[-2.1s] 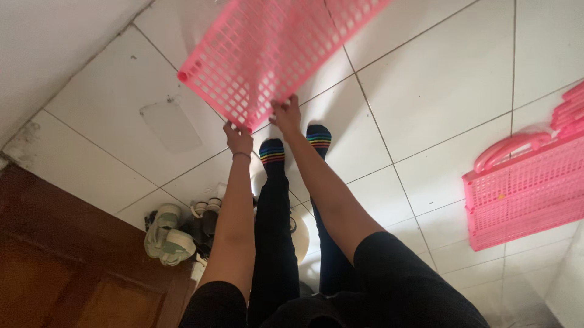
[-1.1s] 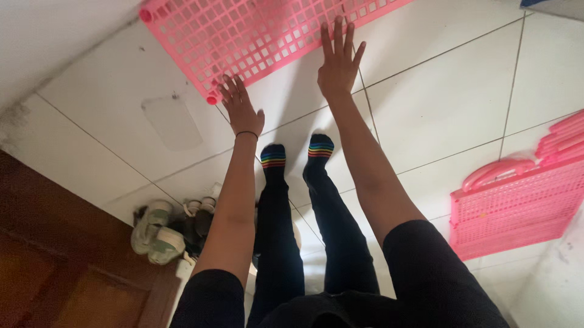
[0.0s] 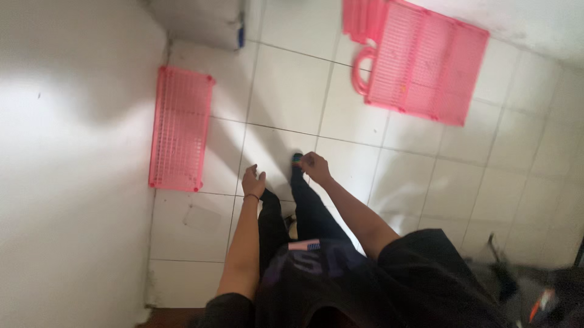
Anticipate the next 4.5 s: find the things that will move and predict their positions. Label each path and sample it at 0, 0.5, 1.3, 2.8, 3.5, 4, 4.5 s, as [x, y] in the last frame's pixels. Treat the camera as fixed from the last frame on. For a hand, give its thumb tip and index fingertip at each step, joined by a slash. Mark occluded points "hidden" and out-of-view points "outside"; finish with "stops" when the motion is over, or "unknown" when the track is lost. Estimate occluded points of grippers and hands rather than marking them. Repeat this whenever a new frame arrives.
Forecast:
pink plastic tube: hidden hidden hidden hidden [368, 47] [353, 74] [349, 129]
left hand: [263, 170]/[253, 162] [319, 174]/[313, 167] [362, 110]/[357, 107] [350, 75]/[347, 76] [352, 77]/[349, 77] [365, 77]/[356, 78] [351, 127]/[337, 131]
right hand: [298, 159]/[301, 157] [366, 167]/[365, 166] [414, 117]/[413, 119] [370, 39]/[381, 35] [368, 52]/[375, 52] [376, 92]/[378, 90] [384, 145]/[383, 129]

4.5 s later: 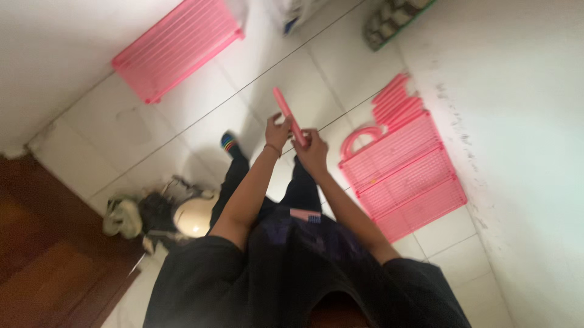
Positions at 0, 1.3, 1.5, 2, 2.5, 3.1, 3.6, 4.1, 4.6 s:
pink plastic lattice shelf with feet: [178, 47] [178, 47] [178, 47] [178, 47] [178, 47] [178, 47] [178, 47] [178, 47] [181, 104]
pink plastic tube: [290, 117] outside outside outside outside [240, 83] stops
left hand: [291, 115]/[282, 111] [249, 11]/[245, 4] [247, 9]/[244, 2] [240, 9]/[238, 7] [237, 4]/[239, 11] [234, 34]/[233, 33] [223, 110]/[226, 111] [199, 120]/[203, 119] [190, 116]/[195, 115]
right hand: [293, 141]/[304, 131] [248, 8]/[250, 2] [247, 8]/[248, 0] [243, 10]/[242, 1] [242, 8]/outside [245, 38]/[246, 25] [249, 117]/[251, 118] [245, 108]/[245, 108] [242, 91]/[242, 92]

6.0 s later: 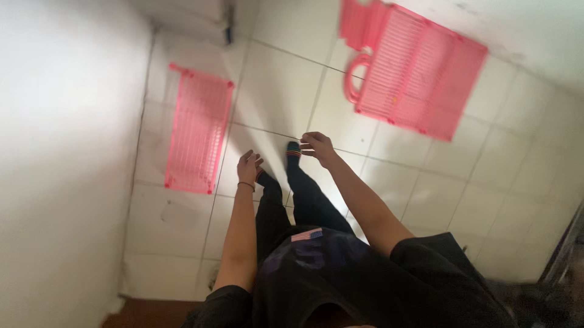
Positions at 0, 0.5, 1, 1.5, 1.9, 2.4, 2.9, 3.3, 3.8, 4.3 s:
pink plastic tube: hidden hidden hidden hidden hidden [374, 41] [367, 52] [356, 85] [349, 152] [326, 135]
left hand: [253, 153]/[253, 149] [313, 127]/[310, 125] [360, 103]/[353, 100] [368, 66]/[364, 65] [359, 58]/[356, 58] [355, 61]/[352, 60] [360, 56]/[359, 54] [360, 88]/[356, 82] [346, 157]/[341, 150] [341, 151]/[331, 140]
right hand: [306, 136]/[305, 136] [392, 127]/[388, 126] [431, 106]/[428, 107] [400, 63]/[400, 65] [373, 51]/[377, 51] [370, 56]/[376, 54] [369, 80]/[370, 75] [372, 111]/[370, 105] [356, 154]/[350, 141] [335, 139]/[333, 130]

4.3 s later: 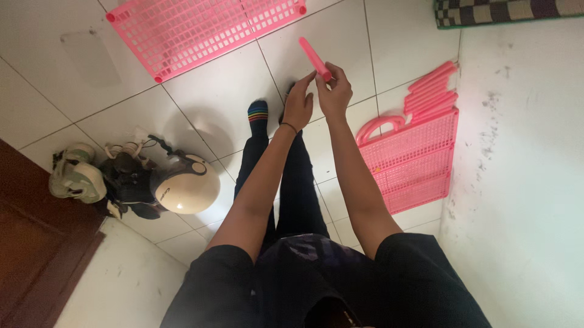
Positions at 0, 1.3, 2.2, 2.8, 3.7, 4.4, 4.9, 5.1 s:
pink plastic lattice shelf with feet: [203, 23] [203, 23] [203, 23] [203, 23] [228, 37] [264, 25] stops
pink plastic tube: [315, 59] [296, 34] [307, 42] [316, 39] [323, 37] [356, 5] stops
left hand: [308, 95]/[313, 71] [302, 52]/[297, 44] [310, 66]/[306, 59] [318, 76]/[317, 68] [313, 77]/[313, 70] [327, 93]/[328, 85] [342, 112]/[344, 106] [351, 112]/[352, 107]
right hand: [319, 74]/[327, 63] [305, 43]/[307, 37] [308, 49]/[316, 46] [321, 50]/[326, 50] [324, 45]/[331, 43] [357, 77]/[362, 79] [373, 124]/[369, 123] [384, 126]/[380, 127]

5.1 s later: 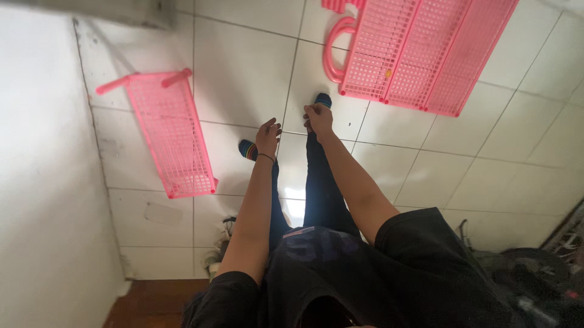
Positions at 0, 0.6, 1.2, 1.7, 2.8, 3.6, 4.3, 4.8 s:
pink plastic tube: hidden hidden [326, 6] [323, 5] [332, 126] [252, 200] [234, 209] [231, 201]
left hand: [274, 127]/[275, 120] [307, 60]/[305, 58] [308, 31]/[307, 29] [311, 32]/[308, 31] [320, 148]/[316, 137] [263, 197]/[259, 195] [249, 208]/[244, 206] [245, 203]/[240, 200]
right hand: [306, 107]/[306, 109] [331, 48]/[332, 51] [323, 6]/[331, 8] [322, 22]/[326, 27] [336, 124]/[334, 99] [267, 204]/[267, 192] [246, 207]/[251, 201] [238, 200]/[246, 196]

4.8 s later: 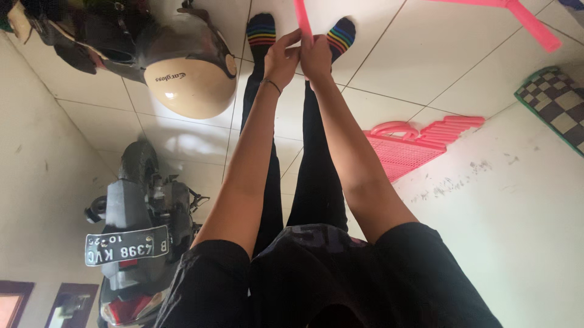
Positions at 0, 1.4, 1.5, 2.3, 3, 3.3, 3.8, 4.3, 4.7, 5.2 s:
pink plastic tube: [304, 18] [329, 33] stops
pink plastic tube: hidden hidden hidden hidden hidden hidden hidden [496, 111] [501, 124] [488, 162]
left hand: [298, 48]/[298, 31] [328, 103]/[329, 92] [334, 114]/[336, 100] [456, 185]/[457, 170] [499, 167]/[493, 157] [506, 140]/[503, 132] [497, 110]/[495, 104] [492, 104]/[490, 99] [484, 124]/[481, 117] [480, 173]/[471, 154]
right hand: [305, 32]/[308, 42] [361, 119]/[353, 126] [363, 132]/[355, 136] [457, 228]/[446, 222] [485, 203]/[475, 199] [502, 161]/[493, 158] [501, 111]/[496, 116] [499, 110]/[490, 114] [489, 129]/[477, 132] [470, 194]/[464, 191]

